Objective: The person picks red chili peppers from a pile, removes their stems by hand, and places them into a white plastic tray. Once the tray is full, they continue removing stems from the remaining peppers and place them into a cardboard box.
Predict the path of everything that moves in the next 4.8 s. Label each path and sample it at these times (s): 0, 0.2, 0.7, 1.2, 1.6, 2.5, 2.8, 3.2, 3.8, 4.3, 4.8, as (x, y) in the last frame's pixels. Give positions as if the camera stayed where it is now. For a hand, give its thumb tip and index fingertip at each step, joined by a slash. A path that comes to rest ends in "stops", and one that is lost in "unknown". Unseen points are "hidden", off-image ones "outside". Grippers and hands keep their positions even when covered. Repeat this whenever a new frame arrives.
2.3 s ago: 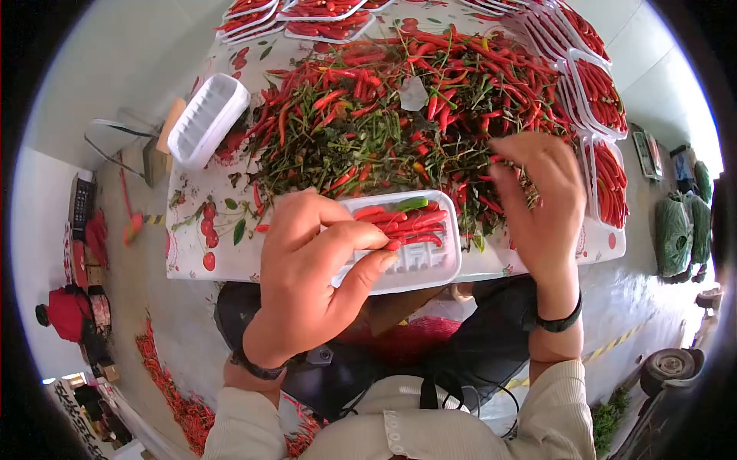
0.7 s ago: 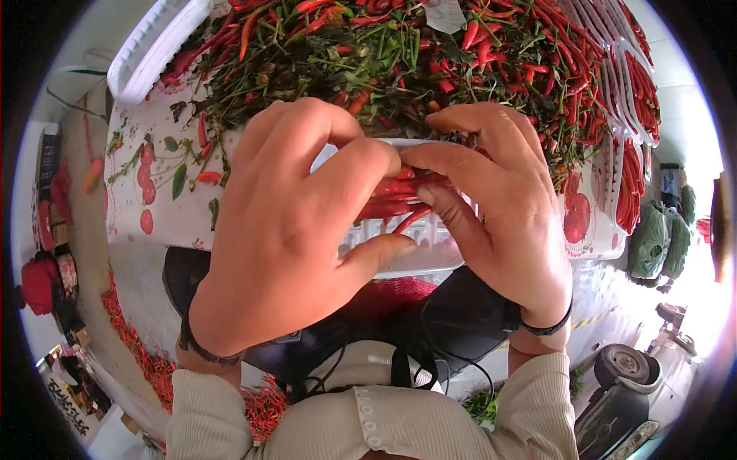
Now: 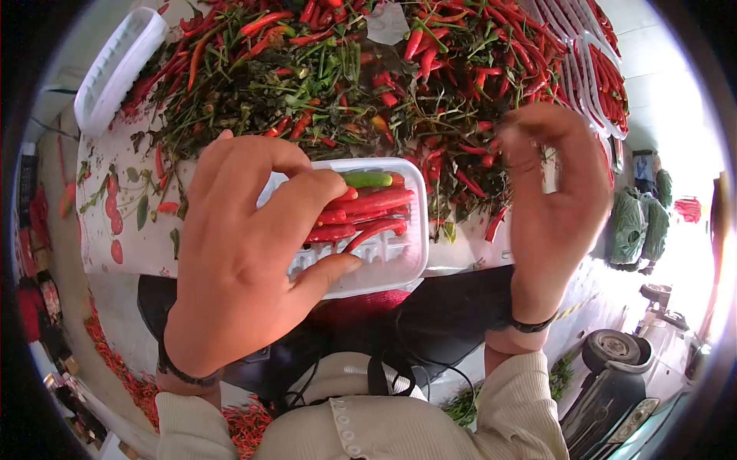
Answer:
red chili pepper with green cap: hidden hidden hidden (487, 133) (385, 242) (376, 226) (383, 235) (388, 239) (356, 253) (369, 274) (307, 247)
left hand: (317, 260)/(331, 187) (320, 257)/(339, 200) (323, 269)/(329, 253) (348, 266)/(357, 238) (369, 271)/(348, 214) (341, 242)/(340, 228) (345, 253)/(343, 236) (349, 258)/(348, 241) (331, 269)/(312, 247) (344, 276)/(331, 250) (283, 257)/(280, 234)
right hand: (505, 131)/(513, 119) (564, 117)/(569, 96) (511, 119)/(522, 108) (564, 129)/(561, 109) (469, 227)/(484, 190) (424, 216)/(439, 213) (427, 223)/(446, 223) (428, 222)/(452, 228) (401, 241)/(411, 220) (436, 253)/(437, 246) (496, 146)/(505, 135)

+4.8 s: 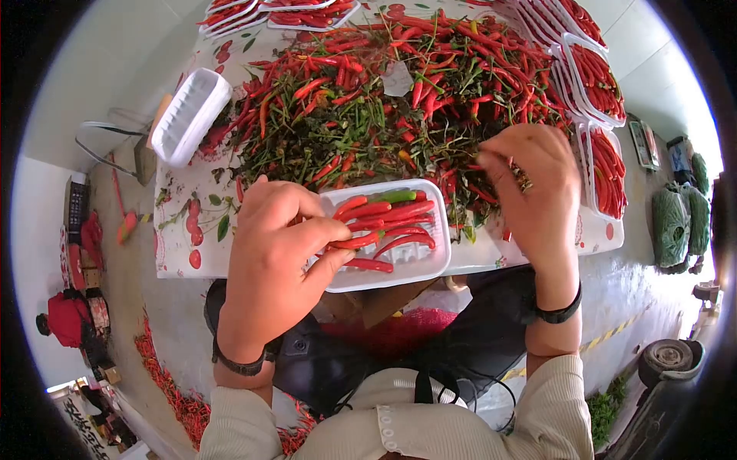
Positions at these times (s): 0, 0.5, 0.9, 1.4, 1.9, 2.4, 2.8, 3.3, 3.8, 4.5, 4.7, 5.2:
slender red chili pepper: hidden hidden hidden (506, 113) (486, 129) (392, 231) (392, 226) (389, 239) (350, 229) (352, 240) hidden hidden
orange-red chili pepper: hidden hidden hidden hidden hidden hidden hidden hidden hidden (481, 113) (440, 165) (401, 227)
left hand: (338, 254)/(336, 232) (341, 258)/(336, 234) (349, 255)/(341, 237) (352, 252)/(343, 236) (355, 252)/(345, 234) (381, 257)/(369, 202) (380, 249)/(369, 219) (369, 258)/(365, 235) (333, 247)/(325, 224) (344, 251)/(340, 226) (341, 232)/(331, 203) (372, 245)/(370, 220)
right hand: (489, 157)/(493, 147) (533, 128)/(538, 120) (518, 140)/(532, 125) (537, 126)/(544, 112) (519, 137)/(526, 122) (433, 229)/(437, 214) (426, 216)/(426, 204) (451, 188)/(459, 178) (489, 174)/(500, 169) (502, 150)/(504, 136) (477, 167)/(474, 147) (432, 223)/(432, 201)

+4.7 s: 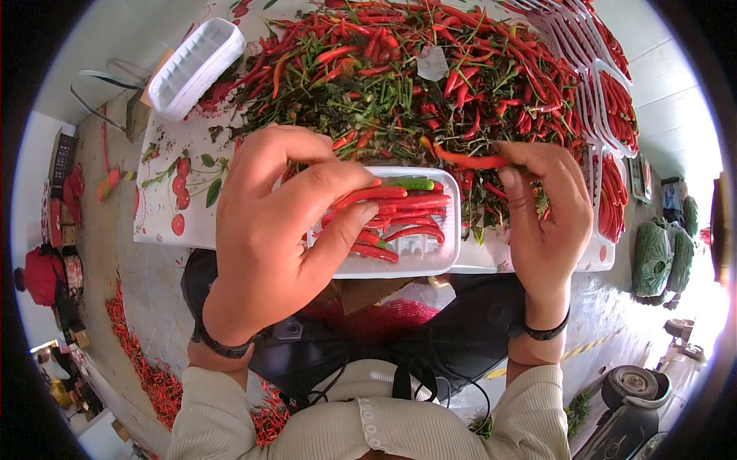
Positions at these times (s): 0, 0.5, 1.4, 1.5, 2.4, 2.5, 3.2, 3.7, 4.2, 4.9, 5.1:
orange-red chili pepper: (469, 160) (426, 218) (430, 209) (429, 210) (440, 217) (440, 217) (433, 252) (429, 242) stops
red chili pepper: hidden hidden hidden hidden hidden hidden hidden hidden hidden (490, 157) (439, 204)
left hand: (354, 214)/(351, 180) (388, 233)/(394, 205) (383, 234)/(385, 222) (387, 236)/(387, 226) (397, 255)/(402, 245) (398, 250)/(401, 242) (390, 266)/(392, 260) (390, 256)/(397, 241) (389, 235)/(391, 226) (401, 224)/(406, 188) (410, 231)/(410, 186)
right hand: (506, 169)/(509, 148) (457, 218)/(464, 196) (464, 210)/(475, 210) (462, 211)/(475, 209) (461, 201)/(479, 205) (466, 201)/(483, 205) (553, 144)/(556, 130) (469, 152)/(464, 130) (552, 142)/(556, 129) (519, 169)/(541, 147) (474, 209)/(491, 189)

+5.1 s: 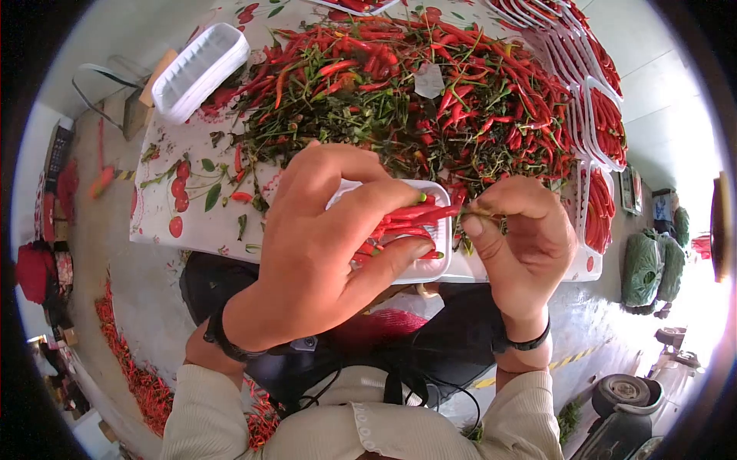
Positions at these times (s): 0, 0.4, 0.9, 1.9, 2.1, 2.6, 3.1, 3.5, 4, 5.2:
red chili pepper: (432, 215) (422, 220) (426, 241) (413, 240) hidden hidden hidden hidden hidden hidden
red chili pepper: hidden hidden hidden hidden (516, 141) (497, 144) (447, 197) (428, 211) (432, 225) (392, 316)
left hand: (404, 240)/(405, 198) (393, 232)/(394, 215) (399, 240)/(395, 221) (389, 251)/(396, 234) (384, 241)/(385, 227) (386, 235)/(389, 222) (397, 223)/(400, 183) (404, 226)/(407, 206) (402, 235)/(406, 223) (370, 325)/(370, 320)
right hand: (464, 221)/(480, 202) (445, 219)/(452, 205) (448, 263)/(450, 251) (481, 156)/(490, 153) (518, 163)/(526, 158) (529, 173)/(538, 170) (477, 203)/(488, 194) (458, 216)/(463, 203) (455, 232)/(460, 216) (527, 173)/(532, 162)

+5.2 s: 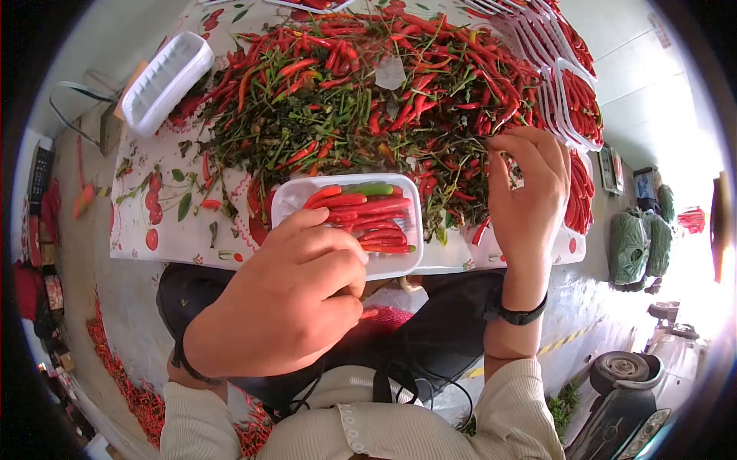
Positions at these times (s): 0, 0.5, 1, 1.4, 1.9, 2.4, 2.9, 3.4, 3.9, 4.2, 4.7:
short curved red chili pepper: hidden hidden (490, 144) (417, 210) (411, 223) (407, 238) (398, 273) (390, 255) hidden hidden hidden
left hand: (345, 323)/(343, 318) (351, 309)/(354, 300) (360, 268)/(366, 241) (376, 244)/(384, 197) (376, 241)/(377, 220) (379, 249)/(372, 224) (372, 280)/(375, 265) (359, 275)/(368, 261) (362, 261)/(367, 251) (362, 255)/(362, 245) (362, 257)/(361, 249)
right hand: (497, 157)/(502, 146) (477, 179)/(472, 159) (500, 153)/(503, 137) (425, 229)/(443, 213) (423, 227)/(438, 204) (423, 246)/(435, 233) (516, 144)/(517, 117) (459, 176)/(466, 168) (528, 149)/(530, 131) (472, 168)/(478, 157) (464, 148)/(457, 123)

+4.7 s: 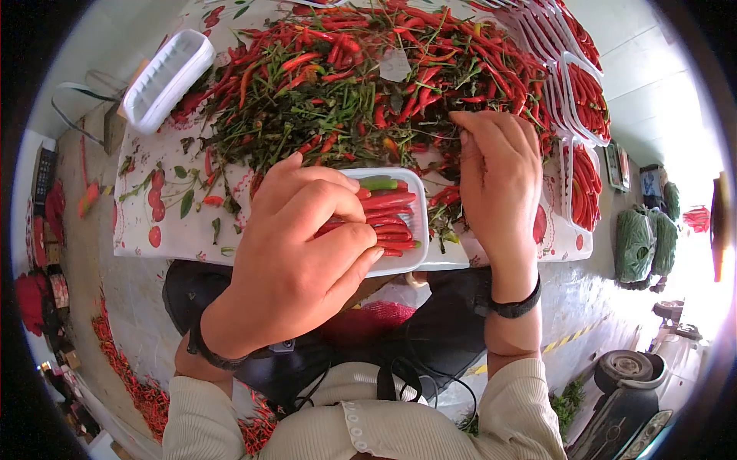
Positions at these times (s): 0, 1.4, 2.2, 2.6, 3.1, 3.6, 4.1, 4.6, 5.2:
long thick red chili pepper: hidden (439, 150) (412, 186) (402, 182) (403, 188) (389, 215) (370, 253) (375, 260) (375, 260)
left hand: (366, 254)/(364, 245) (375, 219)/(359, 166) (367, 219)/(357, 201) (359, 216)/(351, 195) (356, 229)/(355, 214) (334, 238)/(324, 218) (326, 269)/(328, 253) (337, 275)/(340, 252) (332, 238)/(329, 224)
right hand: (470, 142)/(462, 116) (523, 138)/(526, 125) (471, 168)/(482, 145) (453, 169)/(452, 151) (448, 175)/(459, 162) (504, 142)/(512, 125) (544, 127)/(553, 111) (531, 130)/(539, 104) (535, 124)/(544, 112)

